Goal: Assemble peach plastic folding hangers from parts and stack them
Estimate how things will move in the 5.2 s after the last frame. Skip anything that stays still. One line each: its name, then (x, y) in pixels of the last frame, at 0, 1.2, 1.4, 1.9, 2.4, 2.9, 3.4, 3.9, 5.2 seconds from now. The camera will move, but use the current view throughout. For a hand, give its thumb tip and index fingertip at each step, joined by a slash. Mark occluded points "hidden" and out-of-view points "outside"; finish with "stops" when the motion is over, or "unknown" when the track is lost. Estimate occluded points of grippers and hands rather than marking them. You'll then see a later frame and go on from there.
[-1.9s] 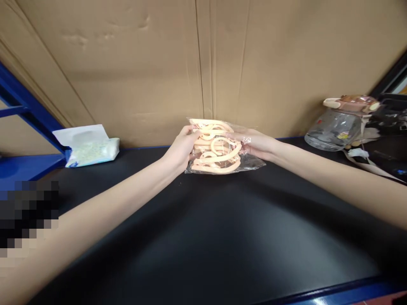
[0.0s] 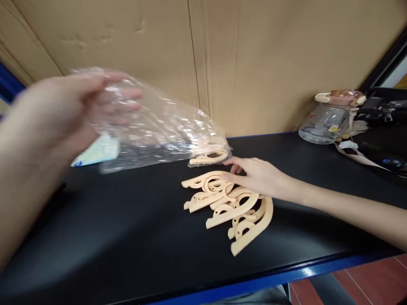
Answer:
clear plastic bag: hidden (275, 143) (276, 141) (275, 141) (282, 143) (291, 141) stops
clear plastic bag: (211, 152) (211, 152) (211, 152) (211, 152) (211, 152) (210, 149) (220, 150) (219, 149) (180, 113)
bunch of peach folding hangers: (209, 152) (209, 152) (209, 152) (209, 152) (209, 152) (209, 149) (214, 150) (218, 148) (227, 189)
right hand: (225, 171)/(225, 167) (273, 135)/(267, 130) (257, 148)/(256, 138) (263, 143)/(262, 135) (264, 151)/(265, 135) (226, 147)/(216, 143) (239, 147)/(236, 150) (223, 141)/(223, 141) (232, 144)/(231, 154)

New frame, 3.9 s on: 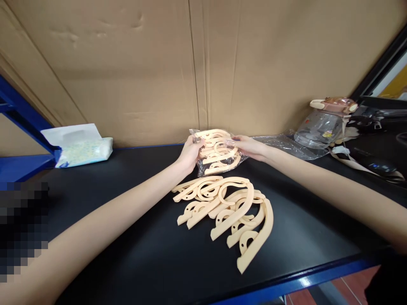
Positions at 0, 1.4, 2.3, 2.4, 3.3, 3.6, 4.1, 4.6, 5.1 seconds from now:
clear plastic bag: (218, 152) (179, 115) (268, 144) (273, 146) (273, 137) stops
bunch of peach folding hangers: (217, 152) (225, 194) stops
peach folding hanger: hidden (218, 162) (219, 164) (218, 165) (232, 123) (240, 137) (216, 121) (200, 137) (197, 148)
left hand: (206, 141)/(204, 138) (134, 99)/(147, 97) (210, 162)/(208, 162) (209, 165)/(207, 163) (206, 109)/(209, 119) (205, 124)/(201, 136) (186, 116)/(194, 130) (220, 132)/(211, 143) (220, 140)/(203, 151)
right hand: (222, 144)/(221, 144) (231, 148)/(229, 157) unknown

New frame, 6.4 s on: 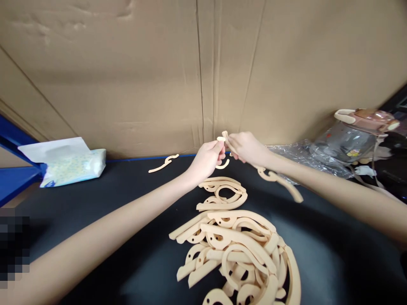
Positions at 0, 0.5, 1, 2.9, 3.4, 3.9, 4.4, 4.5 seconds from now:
peach folding hanger: (251, 161) (229, 148) (222, 160) hidden hidden hidden hidden hidden
peach folding hanger: (221, 185) (221, 185) (221, 185) (221, 185) (221, 172) (256, 143) (275, 155) (280, 150)
peach hanger end piece: hidden hidden hidden hidden hidden hidden (214, 174) (201, 171)
left hand: (222, 143)/(222, 156) (211, 144)/(215, 149) (221, 156)/(220, 159) (198, 174)/(196, 175) (208, 166)/(210, 168) (222, 131)/(223, 146) (217, 162)/(212, 178) (204, 162)/(199, 174)
right hand: (231, 140)/(230, 147) (253, 127)/(256, 123) (242, 150)/(245, 148) (247, 266)/(237, 265) (222, 173)/(230, 175) (232, 123)/(235, 125) (238, 132)/(237, 140) (244, 119)/(245, 132)

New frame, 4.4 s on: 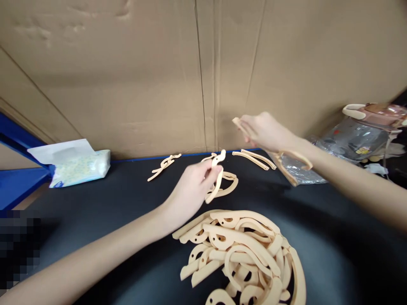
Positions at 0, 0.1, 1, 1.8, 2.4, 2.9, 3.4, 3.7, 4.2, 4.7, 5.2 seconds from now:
peach folding hanger: (280, 154) (284, 149) (207, 164) (178, 166) (226, 119) (249, 157) (298, 159) (260, 166) (218, 146) (227, 154) hidden
peach hanger end piece: (216, 175) (203, 172) (166, 168) (166, 168) (166, 168) (166, 168) (166, 168) (166, 168) (166, 168) (166, 168) hidden
peach hanger hook: hidden hidden hidden hidden hidden hidden (203, 157) (205, 166) (205, 166) stops
left hand: (220, 163)/(215, 179) (206, 163)/(202, 175) (221, 162)/(224, 166) (212, 146)/(188, 152) (221, 102)/(227, 118) (223, 150)/(220, 162) (205, 151)/(205, 162) (207, 159)/(203, 161) (219, 146)/(218, 157) (222, 152)/(222, 164) (177, 154)/(171, 157)
right hand: (240, 131)/(240, 139) (247, 117)/(248, 131) (242, 160)/(244, 155) (240, 148)/(238, 151) (224, 123)/(218, 135) (241, 144)/(233, 145) (246, 128)/(250, 141) (253, 123)/(249, 125) (241, 144)/(243, 142) (229, 151)/(229, 157) (240, 146)/(245, 151)

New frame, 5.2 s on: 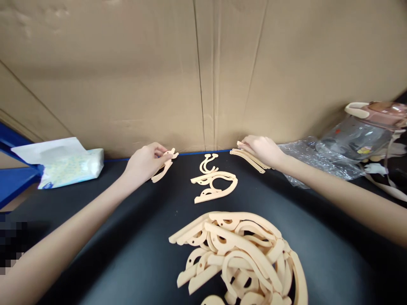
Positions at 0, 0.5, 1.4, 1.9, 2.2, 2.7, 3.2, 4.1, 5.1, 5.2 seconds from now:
peach folding hanger: (216, 186) (216, 186) (243, 140) (251, 167) (266, 131) (251, 130) (208, 158) (216, 164) (241, 149) (241, 152)
peach hanger end piece: hidden hidden hidden hidden (189, 171) (174, 174) hidden hidden hidden hidden
left hand: (174, 154)/(167, 156) (206, 182)/(197, 183) (211, 141)/(213, 151) (222, 145)/(223, 158) (201, 151)/(200, 162) (187, 126)/(205, 144) (220, 152)/(213, 162) (220, 143)/(226, 143) (220, 148)/(218, 155) (220, 150)/(221, 156)
right hand: (239, 145)/(244, 150) (222, 177)/(228, 174) (241, 126)/(237, 127) (238, 147)/(233, 151) (244, 138)/(246, 138) (250, 85)/(250, 91) (233, 141)/(226, 134) (234, 155)/(230, 158) (235, 136)/(231, 140) (235, 140)/(231, 145)

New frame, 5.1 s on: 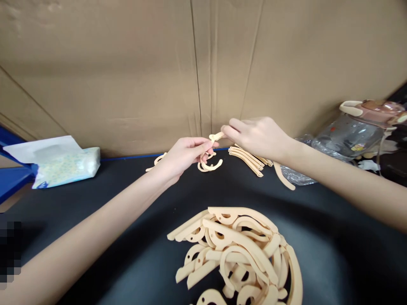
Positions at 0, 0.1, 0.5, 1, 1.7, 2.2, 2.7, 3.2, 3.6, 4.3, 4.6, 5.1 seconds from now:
peach folding hanger: (238, 146) (238, 149) (275, 151) (219, 141) (224, 152) hidden hidden hidden hidden hidden hidden hidden
peach folding hanger: hidden hidden hidden (240, 216) (240, 216) (240, 216) (240, 216) (240, 216) (240, 216) (248, 165) (262, 168) (256, 161)
left hand: (218, 145)/(216, 153) (218, 148)/(219, 154) (220, 151)/(217, 155) (213, 137)/(218, 155) (225, 163)/(219, 172) (182, 158)/(172, 166) (197, 161)/(192, 162) (251, 180)/(247, 166) (235, 173)/(238, 165) (222, 144)/(221, 156) (222, 145)/(216, 156) (219, 149)/(209, 160)
right hand: (233, 134)/(229, 138) (233, 137)/(229, 143) (236, 128)/(236, 138) (248, 124)/(247, 123) (228, 140)/(230, 151) (225, 155)/(236, 154) (241, 159)/(238, 149) (251, 144)/(244, 146) (244, 168)/(237, 165) (232, 145)/(232, 145) (231, 143)/(232, 144) (230, 139)/(237, 149)

